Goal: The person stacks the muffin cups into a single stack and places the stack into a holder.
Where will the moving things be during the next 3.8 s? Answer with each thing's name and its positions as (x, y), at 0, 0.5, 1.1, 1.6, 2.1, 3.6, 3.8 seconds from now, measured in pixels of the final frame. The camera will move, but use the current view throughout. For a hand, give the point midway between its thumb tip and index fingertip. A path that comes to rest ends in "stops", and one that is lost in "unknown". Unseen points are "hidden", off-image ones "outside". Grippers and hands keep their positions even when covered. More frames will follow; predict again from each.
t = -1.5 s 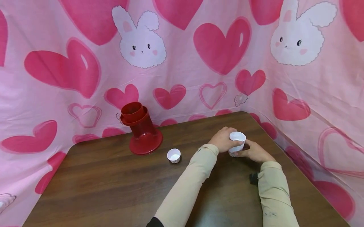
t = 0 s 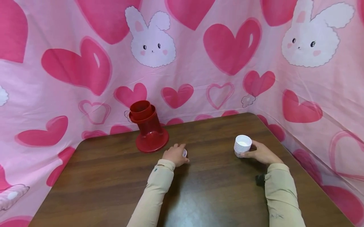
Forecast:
white paper muffin cup: (184, 153) (192, 150) (225, 136) (247, 136) hidden hidden hidden
stack of white muffin cups: (242, 146) (242, 145) (243, 145) (243, 147) (245, 145) (234, 141) (223, 136)
left hand: (187, 154) (196, 150) (230, 136) (253, 136) (252, 145) (233, 141) (220, 134)
right hand: (244, 150) (243, 150) (243, 149) (242, 148) (245, 148) (236, 144) (224, 138)

